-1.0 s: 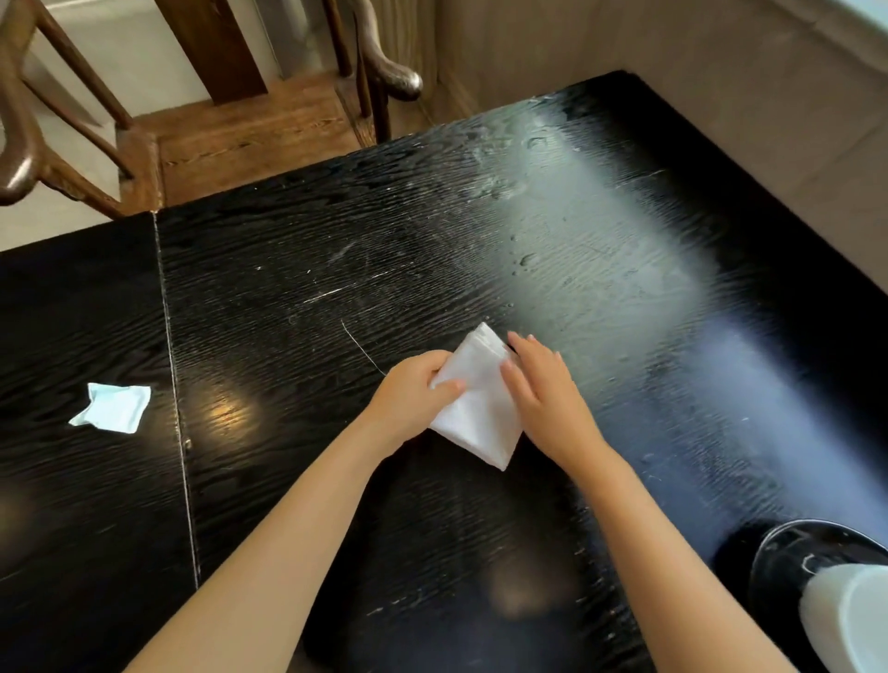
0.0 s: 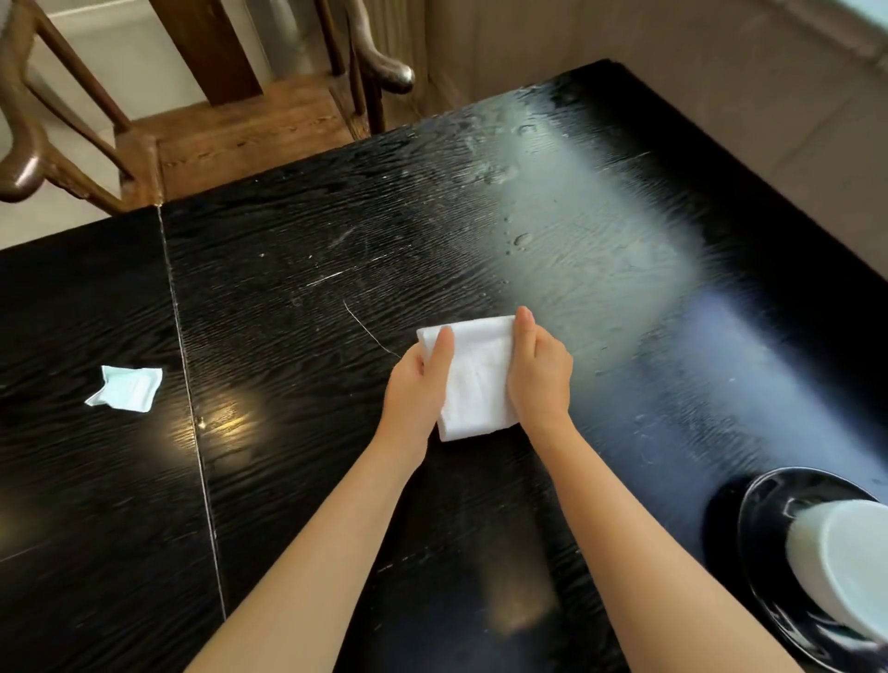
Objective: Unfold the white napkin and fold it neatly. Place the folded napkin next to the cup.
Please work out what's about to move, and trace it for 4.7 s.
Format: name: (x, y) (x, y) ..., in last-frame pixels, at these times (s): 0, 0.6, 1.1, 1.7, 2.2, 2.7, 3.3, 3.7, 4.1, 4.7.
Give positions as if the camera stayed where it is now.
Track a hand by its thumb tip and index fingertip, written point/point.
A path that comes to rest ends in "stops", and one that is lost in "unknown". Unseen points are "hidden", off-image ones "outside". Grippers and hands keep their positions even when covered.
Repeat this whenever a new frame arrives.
white folded napkin: (475, 376) (627, 481) outside outside outside outside stops
left hand: (453, 327)/(462, 350) (622, 395)/(638, 419) outside outside outside outside unknown
right hand: (526, 306)/(506, 351) (659, 321)/(670, 408) outside outside outside outside unknown

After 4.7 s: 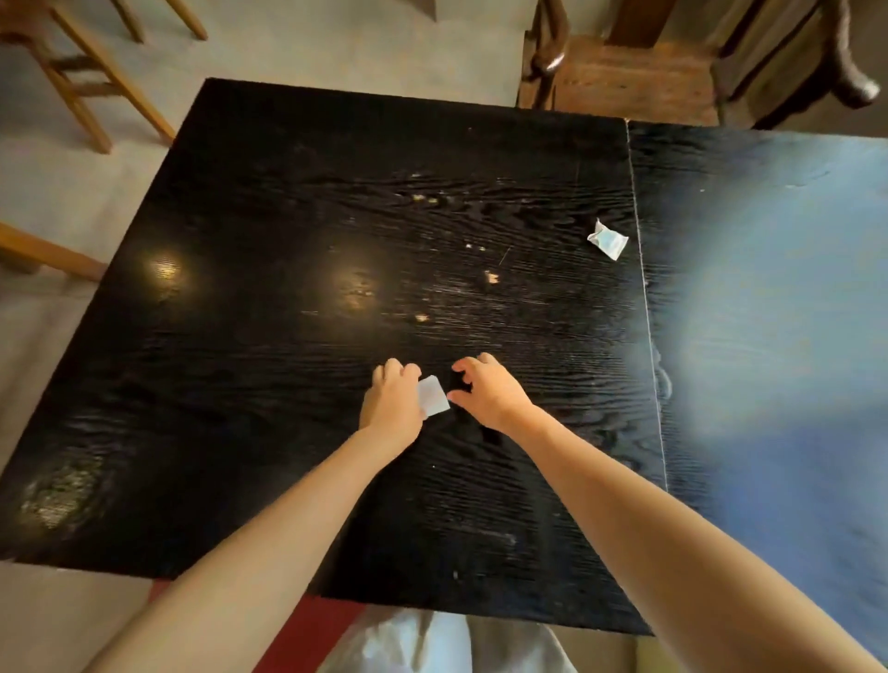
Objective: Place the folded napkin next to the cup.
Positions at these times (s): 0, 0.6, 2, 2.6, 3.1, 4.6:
small crinkled sachet: (608, 240) (608, 240) (604, 246) (681, 321) (785, 456) outside
small flat sachet: (429, 397) (423, 395) (563, 300) (659, 338) (776, 461) outside
left hand: (423, 406)/(416, 372) (424, 396)/(417, 384) (540, 277)/(574, 284) (677, 308)/(692, 326) (791, 496)/(838, 468) outside
right hand: (448, 394)/(455, 364) (432, 384)/(439, 372) (609, 242)/(617, 237) (674, 303)/(666, 294) (781, 438)/(793, 420) outside

